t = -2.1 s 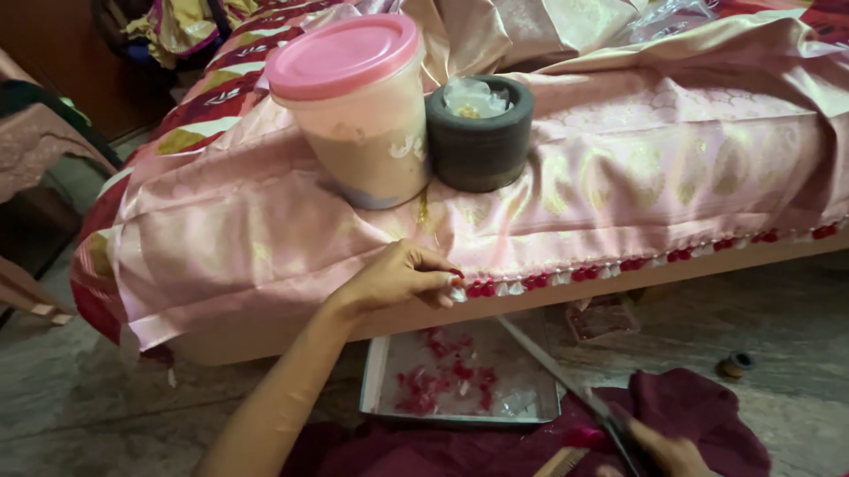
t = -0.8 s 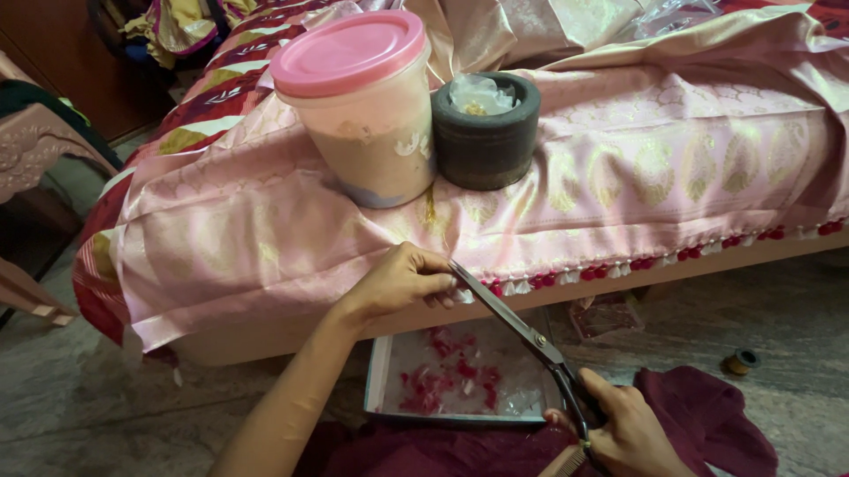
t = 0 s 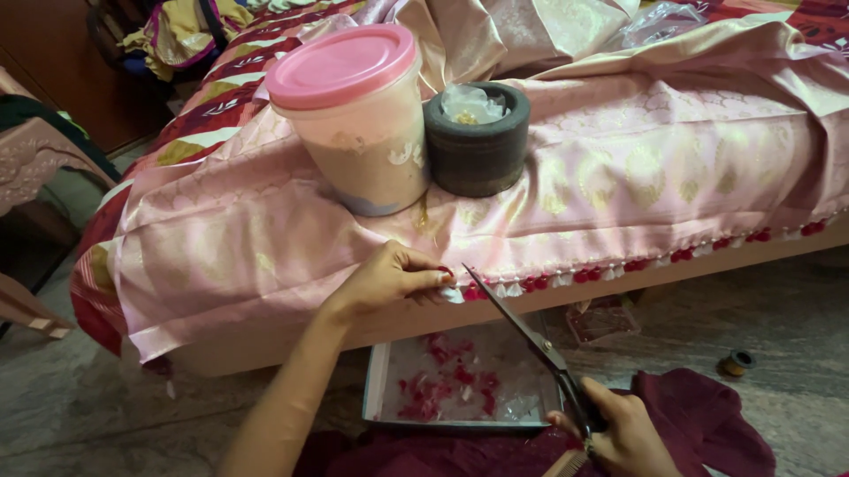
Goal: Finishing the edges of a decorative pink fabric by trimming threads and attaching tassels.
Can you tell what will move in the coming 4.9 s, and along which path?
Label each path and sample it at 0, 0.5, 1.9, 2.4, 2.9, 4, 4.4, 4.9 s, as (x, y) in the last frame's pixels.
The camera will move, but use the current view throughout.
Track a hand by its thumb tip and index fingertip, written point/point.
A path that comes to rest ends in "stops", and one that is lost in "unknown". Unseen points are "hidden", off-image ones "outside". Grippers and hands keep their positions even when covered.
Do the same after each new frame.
large black-handled scissors: (547, 348) (537, 344) (544, 345) (534, 340) (545, 343) (543, 341) (531, 336) (547, 340)
left hand: (444, 277)/(453, 281) (442, 282)/(453, 287) (443, 288)/(453, 290) stops
right hand: (554, 420)/(575, 409) (545, 419)/(573, 404) (550, 421)/(581, 403) (555, 408)/(581, 393) (559, 415)/(586, 399) (559, 416)/(583, 397) (553, 406)/(578, 386) (560, 412)/(588, 393)

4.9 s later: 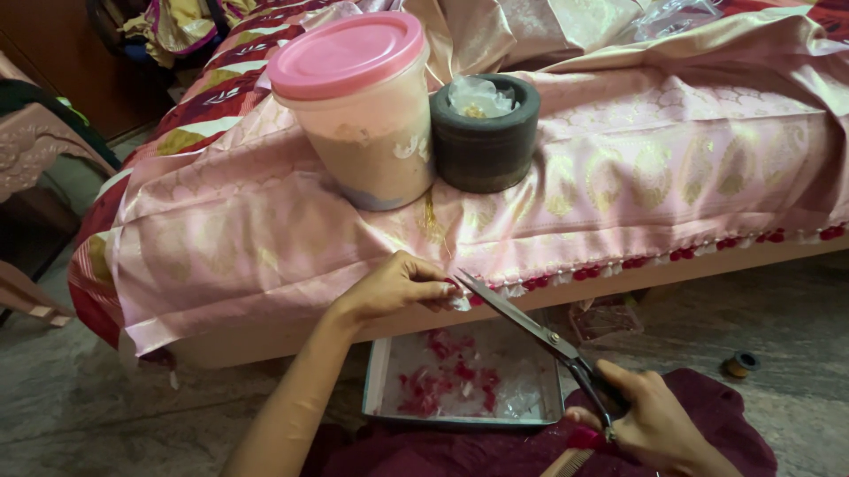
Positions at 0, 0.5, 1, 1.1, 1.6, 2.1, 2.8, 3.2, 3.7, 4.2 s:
right hand: (566, 412)/(594, 394) (568, 412)/(596, 394) (588, 403)/(600, 391) (576, 412)/(602, 397) (553, 420)/(582, 408) (548, 416)/(571, 404) (563, 414)/(587, 406) (555, 413)/(584, 406) (559, 407)/(583, 397) (558, 412)/(586, 397)

